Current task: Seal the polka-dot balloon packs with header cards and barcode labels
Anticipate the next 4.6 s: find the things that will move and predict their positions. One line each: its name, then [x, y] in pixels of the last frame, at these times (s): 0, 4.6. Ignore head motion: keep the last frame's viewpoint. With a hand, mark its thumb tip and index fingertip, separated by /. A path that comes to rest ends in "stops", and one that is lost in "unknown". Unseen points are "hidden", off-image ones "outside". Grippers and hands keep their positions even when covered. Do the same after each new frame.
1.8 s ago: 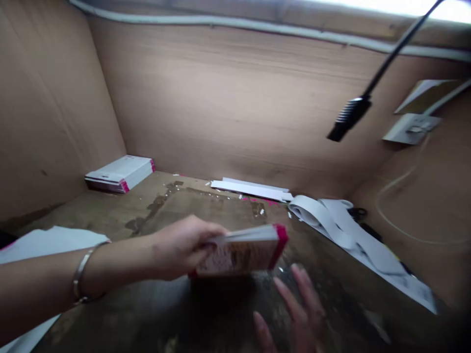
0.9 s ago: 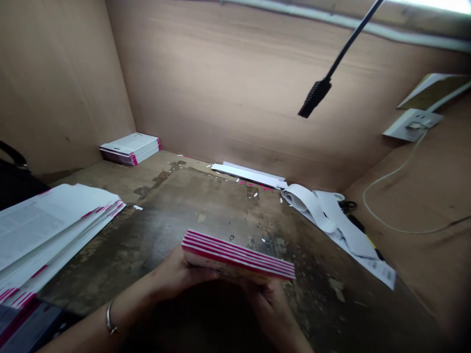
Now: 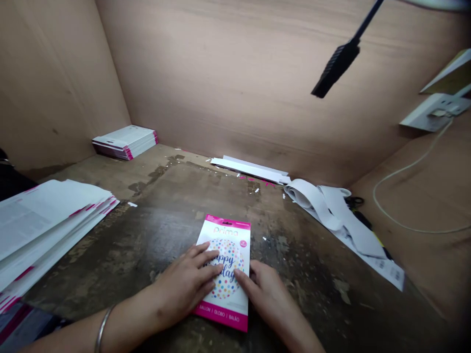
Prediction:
left hand: [212, 283]/[224, 270] [245, 157]/[243, 158]
right hand: [237, 267]/[238, 272] [233, 238]/[235, 218]

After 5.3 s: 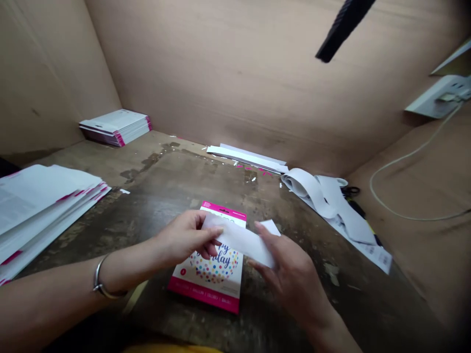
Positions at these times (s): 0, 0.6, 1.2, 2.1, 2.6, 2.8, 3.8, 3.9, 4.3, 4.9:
stack of polka-dot balloon packs: [211, 261] [211, 261] [211, 261] [211, 261] [211, 261] [212, 253] [218, 257] [220, 258] [235, 249] [223, 259]
white paper strip: [241, 240] [268, 270] [227, 243] [272, 263] [265, 265] [266, 264] [220, 256] [221, 258] [233, 246] [213, 247]
left hand: [231, 232]/[220, 235] [216, 234]/[213, 244] [194, 272]/[207, 265] [194, 275]/[204, 266] [191, 236]/[192, 219] [206, 234]/[201, 227] [209, 253]/[206, 229] [209, 253]/[206, 229] [191, 233]/[208, 242] [190, 238]/[191, 238]

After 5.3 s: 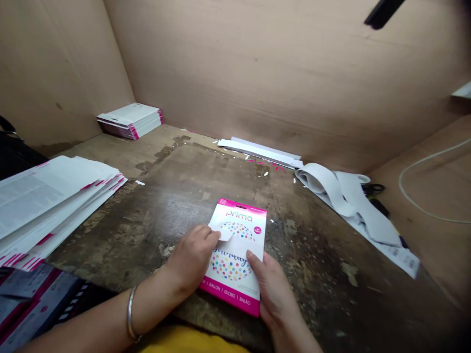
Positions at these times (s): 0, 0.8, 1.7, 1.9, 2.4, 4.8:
white paper strip: [234, 245] [223, 239] [225, 242] [222, 241] [211, 234] [226, 241]
left hand: [215, 242]/[221, 237] [215, 239]/[218, 239] [213, 238]/[216, 236] [212, 239]/[215, 239] [202, 224]/[200, 227] [210, 255]/[215, 243]
right hand: [247, 248]/[239, 241] [211, 275]/[220, 239] [231, 287]/[232, 247] [225, 288]/[226, 247] [210, 282]/[217, 240] unknown

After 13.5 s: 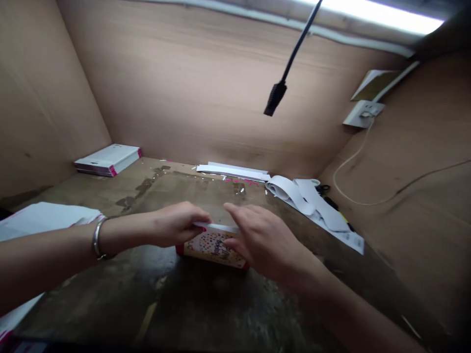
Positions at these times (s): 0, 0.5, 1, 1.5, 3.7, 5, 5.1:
stack of polka-dot balloon packs: [214, 245] [221, 245] [223, 250] [227, 246] [217, 263] stops
white paper strip: hidden hidden hidden hidden [244, 171] [225, 242] [220, 248]
left hand: [203, 233]/[210, 238] [193, 267]/[198, 228] [203, 262]/[212, 246] [204, 259]/[212, 248] [225, 173]/[224, 176] [198, 278]/[208, 270] [199, 281]/[207, 273]
right hand: [232, 240]/[227, 220] [229, 256]/[217, 247] [226, 258]/[219, 248] [225, 257]/[219, 251] [224, 236]/[221, 223] [228, 236]/[231, 247] [224, 240]/[228, 251]

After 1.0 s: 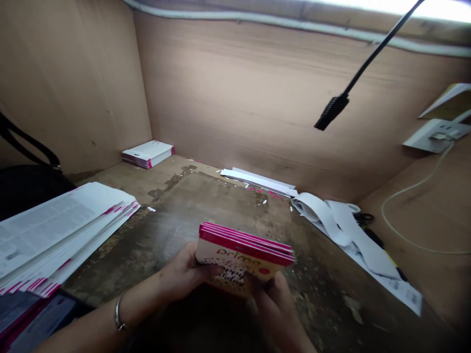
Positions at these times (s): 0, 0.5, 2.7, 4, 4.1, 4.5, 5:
stack of polka-dot balloon packs: [243, 263] [247, 260] [231, 274] stops
white paper strip: hidden hidden [271, 182] [244, 255] [237, 259] [228, 258] [289, 294]
left hand: [223, 271]/[233, 256] [225, 268]/[233, 258] [250, 182]/[248, 184] [212, 286]/[223, 280] stops
right hand: [247, 273]/[239, 260] [245, 272]/[239, 263] [243, 248]/[240, 233] [248, 249]/[249, 261] [242, 251]/[245, 264] [234, 253]/[237, 266] [235, 257]/[236, 257]

